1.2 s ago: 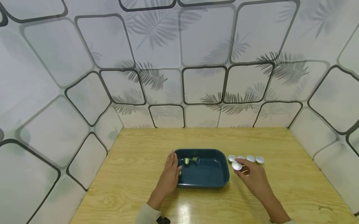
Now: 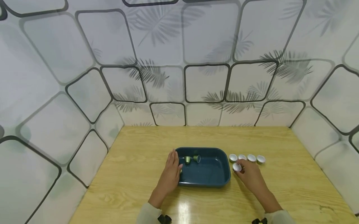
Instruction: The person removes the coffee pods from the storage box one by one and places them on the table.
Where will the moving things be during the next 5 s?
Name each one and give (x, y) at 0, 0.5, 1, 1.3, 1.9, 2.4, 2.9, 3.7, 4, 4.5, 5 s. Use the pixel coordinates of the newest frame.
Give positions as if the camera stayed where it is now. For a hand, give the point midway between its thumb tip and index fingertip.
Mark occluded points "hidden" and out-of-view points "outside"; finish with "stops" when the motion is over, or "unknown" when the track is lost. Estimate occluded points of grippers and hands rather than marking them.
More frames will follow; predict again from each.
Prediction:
right hand: (235, 169) (235, 168) (235, 168) (235, 168) (235, 168) (239, 169) (243, 168) (223, 162) (217, 164) (209, 165) (202, 167)

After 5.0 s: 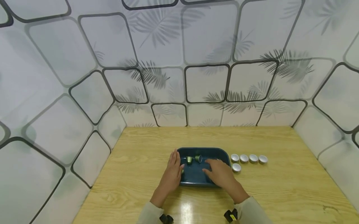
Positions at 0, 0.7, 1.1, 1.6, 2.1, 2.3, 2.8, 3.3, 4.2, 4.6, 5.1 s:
green coffee pod with silver lid: (199, 159) (199, 159) (198, 158) (198, 158) (198, 162) (197, 164) (196, 166) (198, 169) stops
right hand: (203, 167) (200, 162) (198, 160) (196, 160) (198, 163) (197, 165) (194, 169) (198, 170) (196, 167) (196, 169) (197, 170)

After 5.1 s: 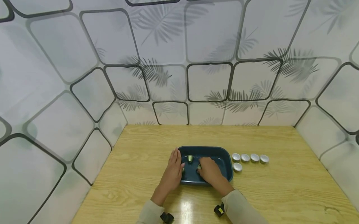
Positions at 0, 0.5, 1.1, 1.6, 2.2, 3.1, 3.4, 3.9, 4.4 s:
green coffee pod with silver lid: (199, 168) (199, 168) (202, 168) (209, 168) (217, 171) (226, 171) (229, 171) (233, 171) (237, 171)
right hand: (198, 169) (198, 168) (201, 168) (208, 169) (215, 171) (223, 171) (226, 171) (230, 171) (235, 171)

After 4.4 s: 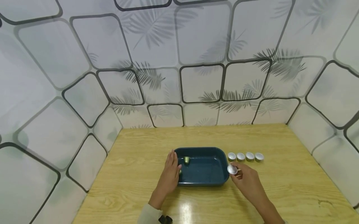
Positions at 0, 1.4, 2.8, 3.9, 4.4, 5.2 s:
green coffee pod with silver lid: (232, 170) (245, 168) (243, 166) hidden hidden (243, 167)
right hand: (230, 170) (242, 168) (243, 167) (234, 155) (220, 159) (199, 166)

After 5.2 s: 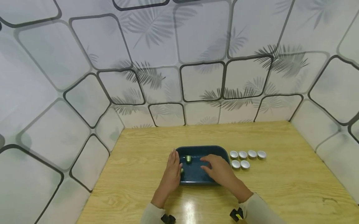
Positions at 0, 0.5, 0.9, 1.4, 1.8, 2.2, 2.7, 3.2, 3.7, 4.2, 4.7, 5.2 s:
green coffee pod with silver lid: (182, 170) (182, 170) (182, 170) hidden hidden hidden (189, 174) (192, 173) (193, 172) (194, 171) (196, 169) (200, 168)
right hand: (200, 164) (191, 167) (188, 167) (185, 172) (183, 174) (182, 175) (186, 174) (191, 172) (193, 171) (194, 170) (195, 170) (198, 169)

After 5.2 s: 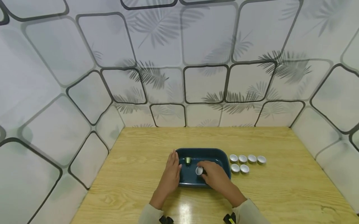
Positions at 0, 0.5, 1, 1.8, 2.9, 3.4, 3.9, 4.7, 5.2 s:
green coffee pod with silver lid: (200, 170) (203, 168) (211, 164) (220, 163) (237, 166) (241, 167) (248, 167) (254, 167) (255, 168)
right hand: (198, 171) (202, 168) (209, 165) (219, 164) (235, 165) (240, 166) (246, 167) (253, 169) (253, 169)

